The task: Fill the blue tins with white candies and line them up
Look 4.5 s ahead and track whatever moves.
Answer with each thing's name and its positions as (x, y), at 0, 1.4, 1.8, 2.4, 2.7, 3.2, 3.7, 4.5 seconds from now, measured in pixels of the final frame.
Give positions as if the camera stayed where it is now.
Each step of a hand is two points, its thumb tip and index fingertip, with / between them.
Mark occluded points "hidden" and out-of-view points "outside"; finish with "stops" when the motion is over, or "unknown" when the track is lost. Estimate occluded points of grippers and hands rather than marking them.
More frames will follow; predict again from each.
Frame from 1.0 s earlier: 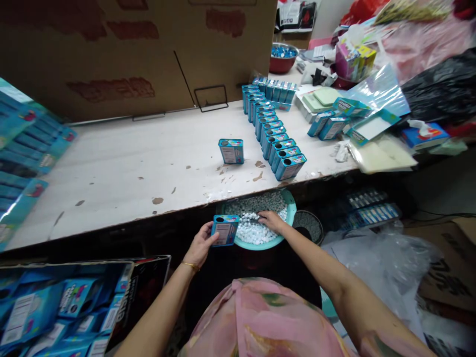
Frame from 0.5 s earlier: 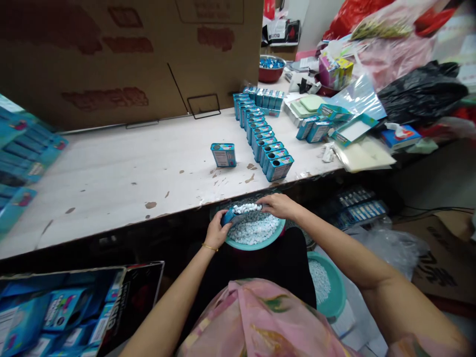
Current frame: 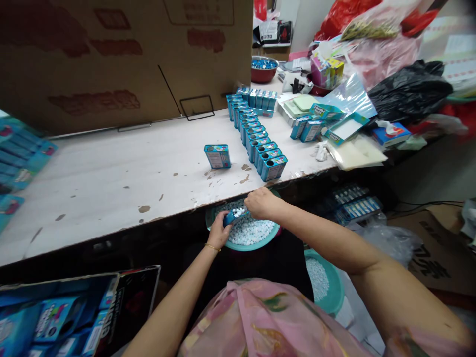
blue candy tin: (232, 217) (227, 217) (224, 216) (215, 216) (223, 215) (227, 216) (218, 216) (225, 218)
clear plastic scoop: (241, 210) (240, 210) (249, 206) (245, 217) (244, 208) (236, 208) (243, 220) (237, 211)
left hand: (231, 224)/(230, 214) (225, 224)/(224, 213) (220, 224)/(217, 215) (213, 225)/(206, 216) (221, 223)/(218, 213) (225, 224)/(224, 213) (215, 225)/(209, 216) (224, 225)/(222, 214)
right hand: (250, 208)/(249, 207) (250, 210)/(251, 209) (263, 206)/(261, 204) (255, 221)/(252, 215) (256, 211)/(252, 205) (250, 205)/(249, 206) (250, 223)/(248, 218) (248, 211)/(248, 209)

